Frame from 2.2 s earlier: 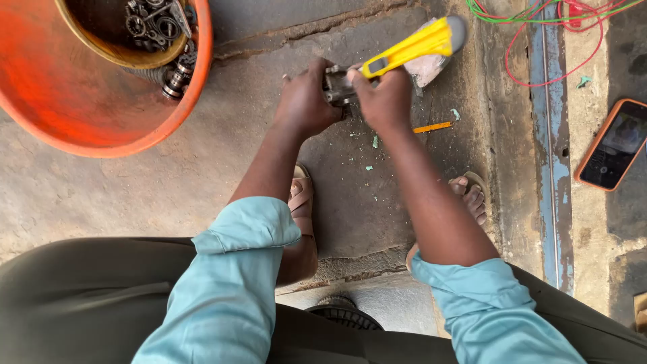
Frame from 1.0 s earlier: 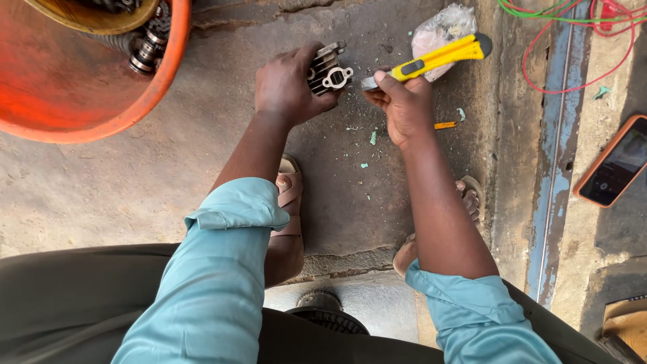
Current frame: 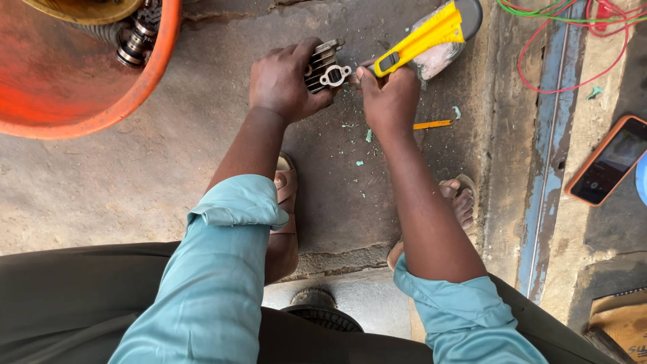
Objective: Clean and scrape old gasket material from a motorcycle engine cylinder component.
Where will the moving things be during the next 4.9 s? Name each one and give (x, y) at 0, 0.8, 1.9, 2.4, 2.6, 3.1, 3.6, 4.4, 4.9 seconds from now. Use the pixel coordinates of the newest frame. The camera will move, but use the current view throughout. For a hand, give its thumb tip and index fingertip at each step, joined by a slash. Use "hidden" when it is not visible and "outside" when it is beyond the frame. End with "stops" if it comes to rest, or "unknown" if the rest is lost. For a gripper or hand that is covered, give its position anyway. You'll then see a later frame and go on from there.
yellow utility knife: (423, 40) (418, 49) (439, 47) (441, 50) (417, 53) (442, 67) (432, 46) (408, 23) (395, 19)
left hand: (332, 88)/(318, 44) (328, 88)/(313, 45) (333, 87)/(313, 45) (332, 89)/(313, 47) (331, 91)/(312, 46) (331, 91)/(311, 46) (333, 91)/(318, 44) (333, 88)/(318, 44) (330, 103)/(323, 50)
right hand: (360, 71)/(365, 70) (361, 69)/(361, 71) (369, 68)/(374, 64) (363, 63)/(368, 58) (347, 64)/(353, 56) (373, 70)/(377, 63) (360, 69)/(364, 62) (384, 52)/(378, 60) (373, 56)/(377, 69)

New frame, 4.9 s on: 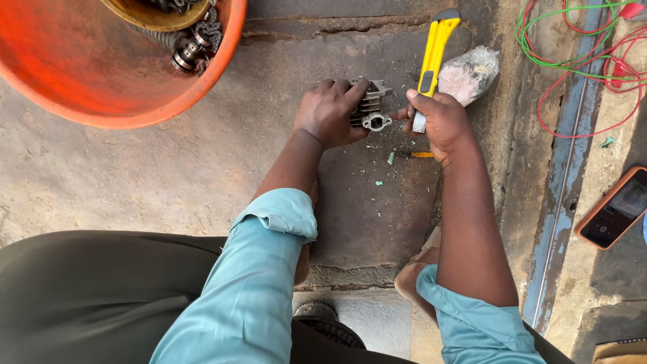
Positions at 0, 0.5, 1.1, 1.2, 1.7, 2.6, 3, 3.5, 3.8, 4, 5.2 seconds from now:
metal engine cylinder block: (366, 105) (363, 88) (352, 101) (350, 101) (345, 80) (354, 103) (367, 101) (370, 107) (367, 110) stops
yellow utility knife: (434, 63) (465, 70) (492, 69) (487, 70) (475, 79) (476, 89) (469, 93) (470, 100) (464, 90) (465, 89) (450, 127)
left hand: (362, 130)/(364, 82) (368, 110)/(355, 71) (365, 86)/(333, 82) (361, 84)/(330, 75) (357, 101)/(334, 65) (339, 140)/(320, 65) (361, 140)/(329, 73) (346, 143)/(360, 73) (373, 151)/(345, 85) (376, 148)/(337, 90) (352, 72)/(344, 65)
right hand: (410, 93)/(411, 104) (450, 81)/(436, 93) (420, 77)/(426, 71) (417, 80)/(420, 75) (413, 92)/(414, 89) (414, 103)/(421, 97) (417, 101)/(417, 100) (417, 110)/(417, 106) (402, 115)/(411, 104) (403, 116)/(410, 103) (393, 112)/(400, 115)

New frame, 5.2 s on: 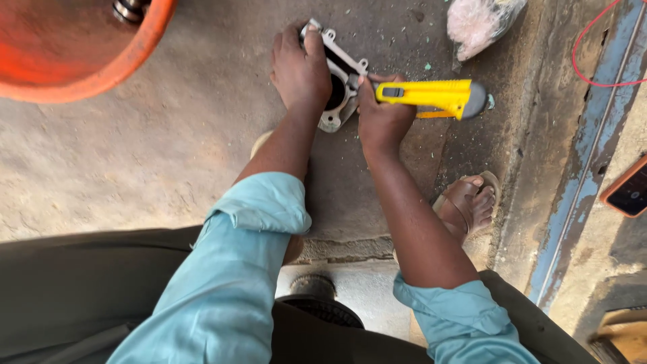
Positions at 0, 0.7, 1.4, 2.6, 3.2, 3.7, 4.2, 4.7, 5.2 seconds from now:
metal engine cylinder block: (335, 81) (331, 74) (331, 76) (327, 70) (332, 69) (336, 71) (333, 69) stops
yellow utility knife: (425, 94) (422, 96) (428, 19) (375, 90) (425, 107) (422, 117) (422, 124) (419, 125) (415, 129)
left hand: (312, 31)/(305, 23) (310, 28)/(298, 16) (310, 33)/(298, 20) (335, 20)/(323, 8) (335, 22)/(326, 10) (338, 24)/(325, 23) (336, 22)/(325, 12) stops
right hand: (361, 78)/(370, 82) (359, 77)/(368, 77) (369, 71)/(376, 77) (362, 73)/(359, 67) (350, 75)/(348, 70) (351, 70)/(349, 64) (355, 83)/(353, 75) (352, 82)/(350, 74) (348, 93)/(347, 85)

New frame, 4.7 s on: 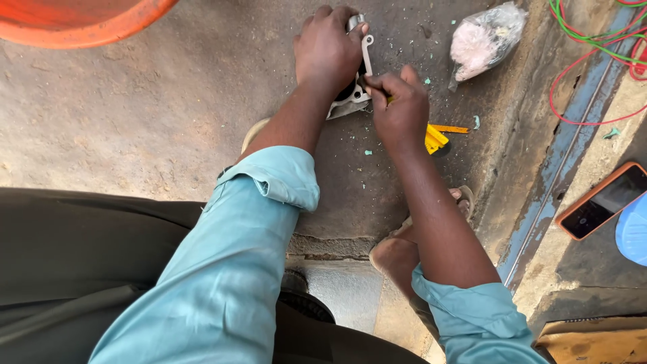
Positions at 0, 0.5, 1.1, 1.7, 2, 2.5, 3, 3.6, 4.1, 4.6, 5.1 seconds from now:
yellow utility knife: (432, 136) (427, 140) (422, 146) (418, 153) (412, 168) (407, 167) stops
left hand: (363, 27)/(353, 16) (360, 27)/(349, 17) (361, 29)/(349, 19) (363, 28)/(352, 18) (362, 28)/(352, 18) (359, 25)/(348, 17) (360, 26)/(347, 19) (361, 22)/(343, 20) (358, 26)/(342, 20) (358, 25)/(342, 24) (357, 28)/(345, 19)
right hand: (371, 87)/(371, 79) (365, 98)/(366, 90) (367, 93)/(369, 84) (367, 99)/(370, 84) (363, 98)/(369, 91) (364, 97)/(374, 99) (365, 99)/(371, 92) (359, 108)/(367, 95) (363, 108)/(369, 93) (360, 109)/(368, 96) (358, 111)/(364, 96)

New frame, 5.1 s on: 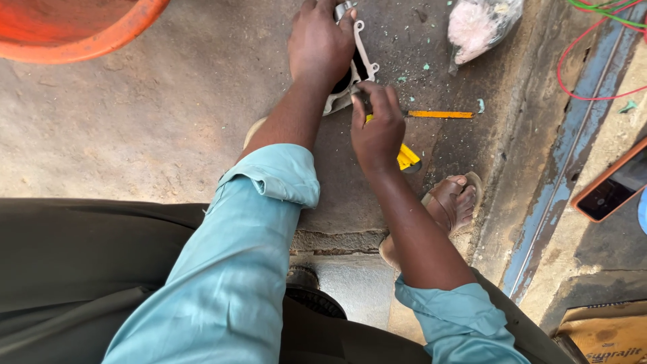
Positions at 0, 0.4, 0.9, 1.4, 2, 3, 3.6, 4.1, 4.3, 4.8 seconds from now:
metal engine cylinder block: (348, 65) (349, 64) (344, 64) (344, 66) (343, 65) (341, 61) (336, 61) (337, 62) (333, 62) (329, 61)
yellow utility knife: (404, 155) (404, 156) (411, 153) (408, 151) (415, 149) (435, 125) (421, 137) (413, 136) (407, 136) (404, 141)
left hand: (351, 13)/(338, 4) (352, 13)/(337, 6) (346, 12)/(332, 5) (346, 14)/(331, 6) (345, 14)/(333, 4) (343, 9)/(330, 1) (332, 1)/(329, 6) stops
right hand: (356, 99)/(361, 84) (355, 102)/(362, 86) (367, 91)/(374, 77) (360, 92)/(368, 79) (372, 89)/(379, 75) (382, 65)/(393, 44) (381, 70)/(387, 65) (360, 73)/(368, 73) stops

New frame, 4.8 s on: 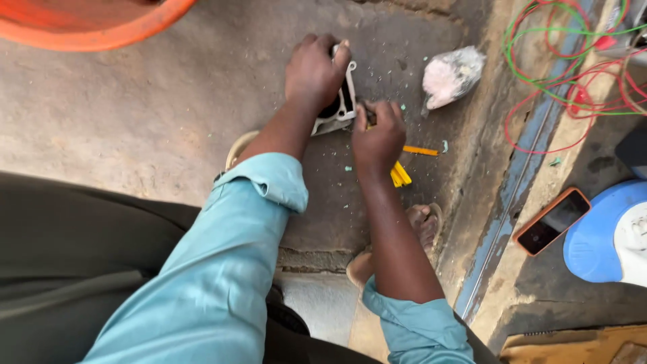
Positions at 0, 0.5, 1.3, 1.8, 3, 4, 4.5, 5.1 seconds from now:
metal engine cylinder block: (334, 93) (340, 96) (341, 96) (340, 95) (341, 96) (342, 98) stops
yellow utility knife: (398, 172) (394, 176) (408, 171) (403, 174) (404, 173) (395, 173) (422, 161) (415, 164)
left hand: (346, 44)/(335, 44) (351, 51)/(338, 46) (346, 51)/(337, 46) (349, 49)/(337, 48) (345, 49)/(337, 48) (338, 49)/(324, 52) (361, 74)/(348, 52) (355, 71)/(338, 54)
right hand: (360, 108)/(368, 109) (351, 116)/(359, 118) (365, 110)/(374, 111) (356, 112)/(366, 115) (355, 120)/(362, 120) (364, 121)/(372, 122) (371, 110)/(373, 96) (360, 120)/(366, 113)

